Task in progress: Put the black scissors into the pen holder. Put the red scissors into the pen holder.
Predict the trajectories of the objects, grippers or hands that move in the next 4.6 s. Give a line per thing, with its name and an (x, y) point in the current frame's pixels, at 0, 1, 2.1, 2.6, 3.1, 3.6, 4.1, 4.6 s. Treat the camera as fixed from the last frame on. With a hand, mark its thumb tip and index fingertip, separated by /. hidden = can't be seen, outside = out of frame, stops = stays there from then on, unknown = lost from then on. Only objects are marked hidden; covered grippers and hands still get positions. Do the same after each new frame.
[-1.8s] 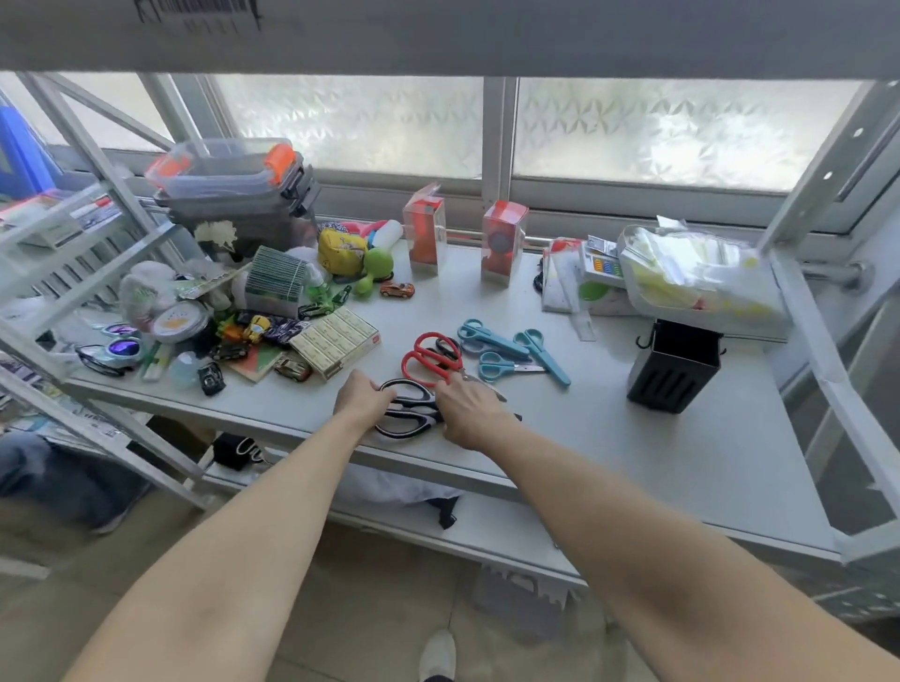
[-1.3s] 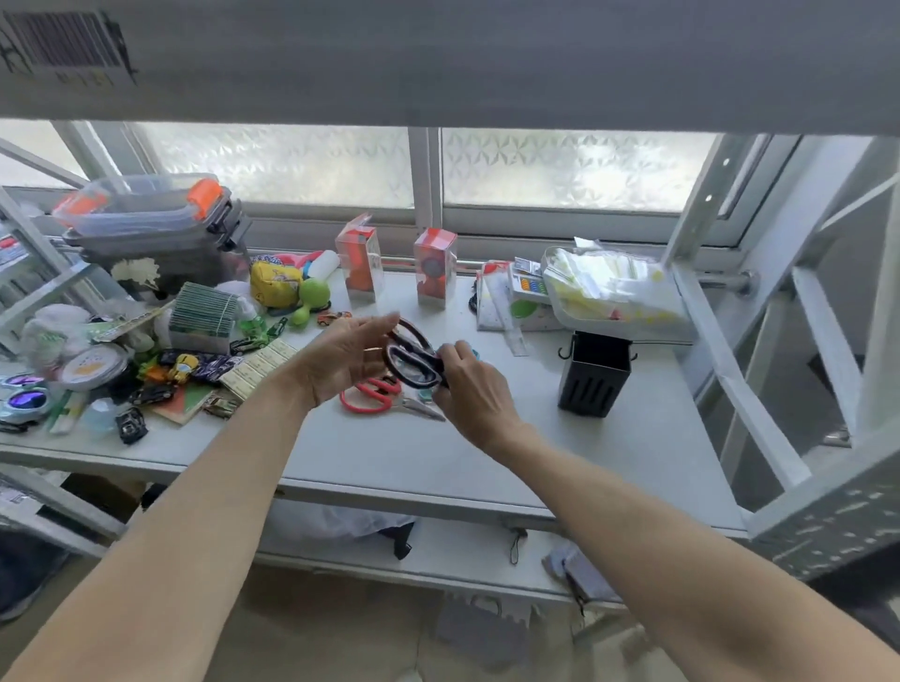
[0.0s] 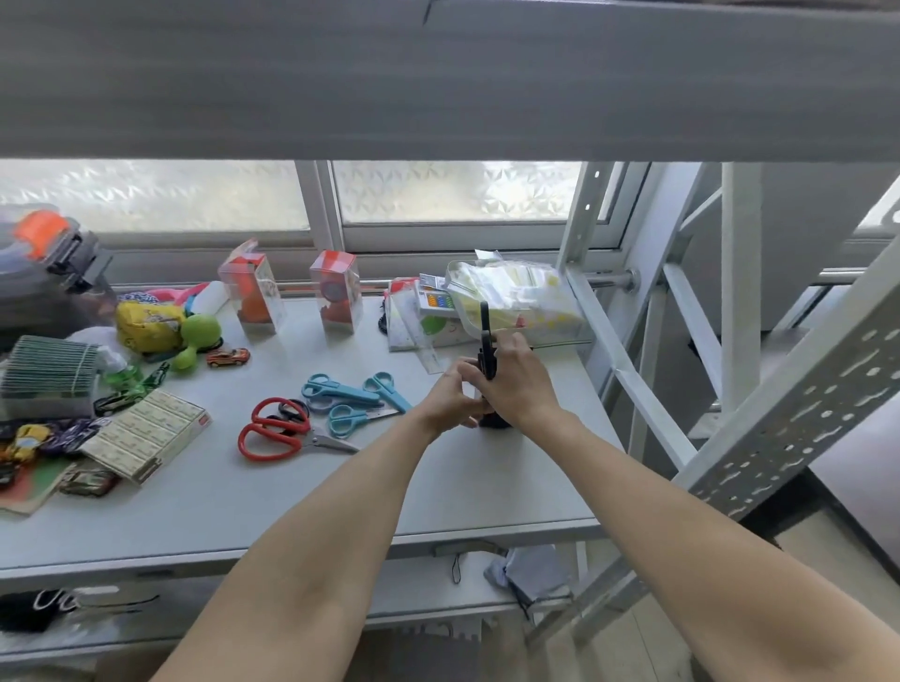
red scissors: (285, 432) (285, 432) (361, 388) (586, 330) (496, 336) (491, 344) stops
left hand: (493, 407)/(484, 375) (310, 395)/(316, 381) (322, 336)/(337, 361) (474, 398)/(462, 352) (493, 399)/(488, 360) (493, 400)/(488, 362) (484, 395)/(471, 351) (271, 420)/(255, 405)
right hand: (461, 363)/(489, 347) (342, 373)/(338, 369) (362, 412)/(360, 401) (544, 337)/(547, 328) (506, 368)/(498, 367) (501, 366)/(499, 373) (484, 269)/(479, 274) (343, 433)/(335, 428)

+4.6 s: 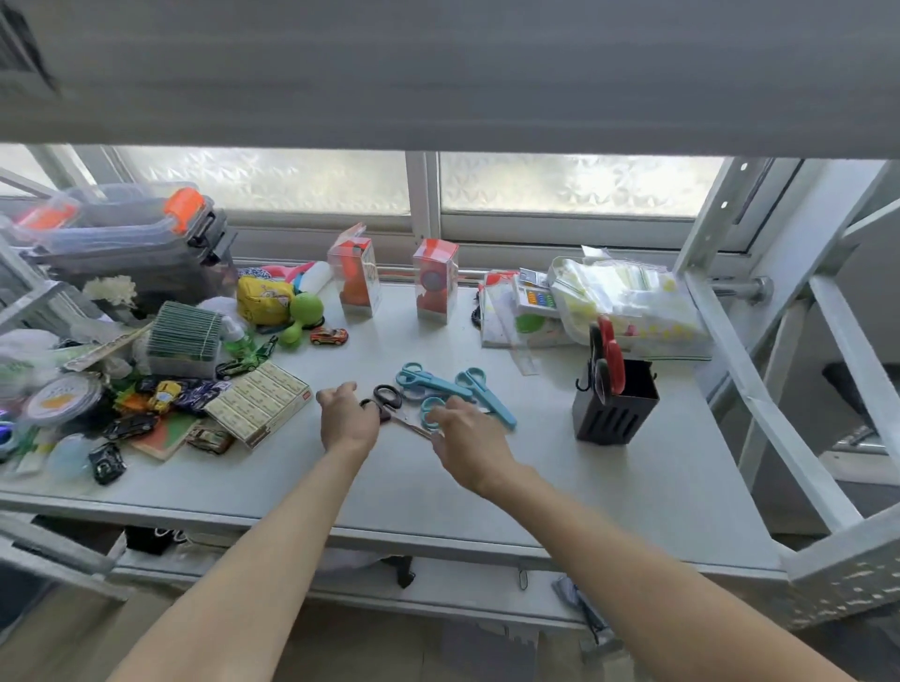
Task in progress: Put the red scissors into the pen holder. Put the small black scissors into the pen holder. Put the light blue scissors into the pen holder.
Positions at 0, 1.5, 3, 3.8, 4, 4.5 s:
small black scissors: (392, 409) (753, 360) (603, 379) stops
light blue scissors with bare blades: (433, 413) (433, 413) (442, 413) (483, 436) (599, 435) (667, 342)
left hand: (368, 404)/(353, 387) (590, 404)/(577, 354) (412, 405)/(413, 400) (492, 406)/(484, 420) (530, 398)/(525, 402) (607, 414)/(597, 368)
right hand: (440, 429)/(431, 422) (691, 347)/(684, 354) (467, 415)/(454, 398) (494, 446)/(492, 428) (583, 437)/(583, 431) (660, 334)/(656, 356)

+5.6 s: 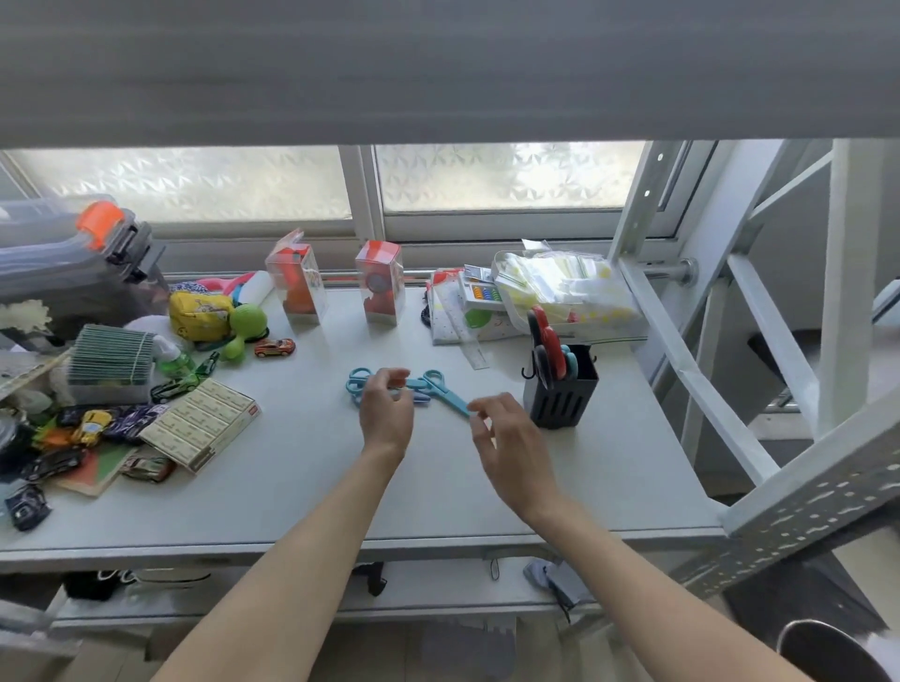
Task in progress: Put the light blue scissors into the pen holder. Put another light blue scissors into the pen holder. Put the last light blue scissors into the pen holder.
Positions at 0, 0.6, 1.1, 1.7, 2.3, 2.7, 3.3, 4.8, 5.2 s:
light blue scissors with blade cover: (366, 380) (370, 381) (405, 382) (644, 388) (577, 356) stops
light blue scissors with blade cover: (443, 391) (443, 391) (443, 391) (443, 391) (443, 391) (443, 391) (443, 407) (590, 348) (585, 362)
left hand: (402, 391)/(406, 374) (345, 390)/(347, 394) (396, 396)/(394, 388) (526, 407)/(510, 367) (546, 397)/(538, 370) (508, 394)/(493, 359) (440, 412)/(427, 393) (543, 394)/(537, 354) (533, 395)/(522, 346)
right hand: (475, 414)/(469, 407) (399, 401)/(390, 396) (410, 398)/(415, 384) (620, 380)/(620, 371) (574, 345)/(580, 340) (600, 353)/(591, 351) (467, 413)/(446, 389) (582, 345)/(584, 349) (593, 349)/(588, 341)

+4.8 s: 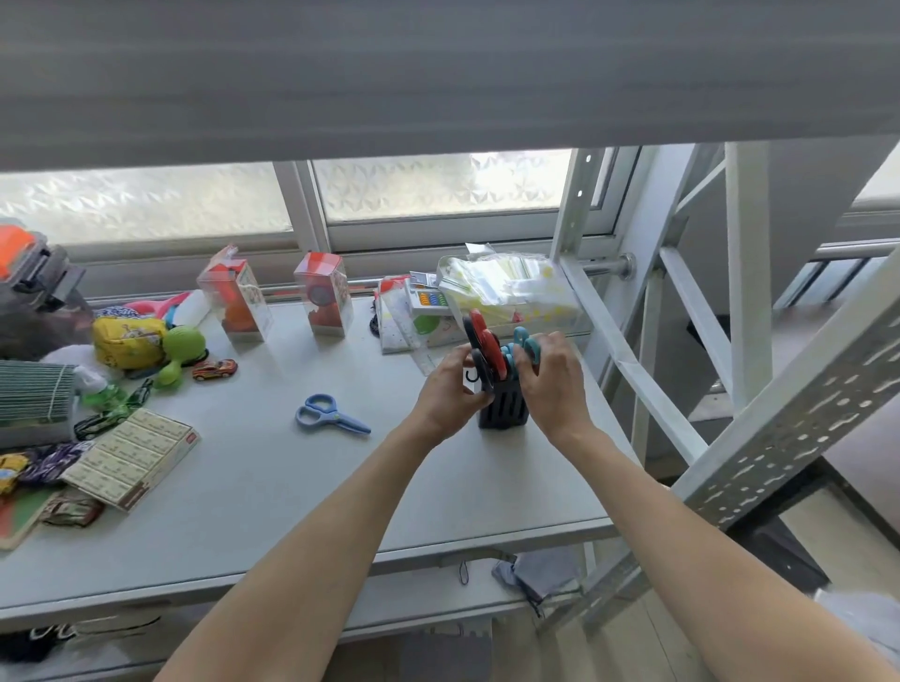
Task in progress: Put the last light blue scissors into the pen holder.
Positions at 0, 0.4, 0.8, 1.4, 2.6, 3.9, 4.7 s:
periwinkle blue scissors: (329, 416) (329, 416) (329, 416) (351, 425) (529, 339) (529, 354) (531, 351)
left hand: (488, 395)/(480, 356) (478, 397)/(466, 349) (307, 404)/(296, 382) (337, 417)/(336, 426) (504, 396)/(490, 364) (520, 382)/(498, 339) (510, 374)/(504, 346)
right hand: (520, 344)/(524, 348) (530, 348)/(527, 340) (409, 432)/(401, 428) (378, 441)/(368, 418) (518, 341)/(525, 351) (527, 380)/(511, 333) (522, 369)/(511, 333)

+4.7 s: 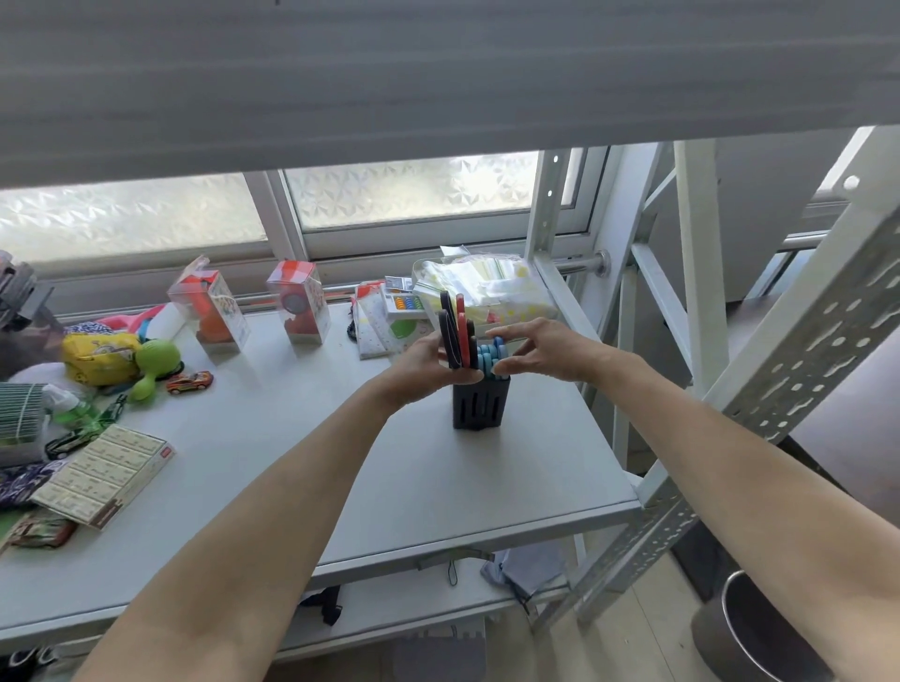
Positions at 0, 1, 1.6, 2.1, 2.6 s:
right hand: (492, 368)/(482, 334) (485, 354)/(484, 334) (490, 346)/(486, 338) (474, 350)/(479, 343) (472, 353)/(476, 342)

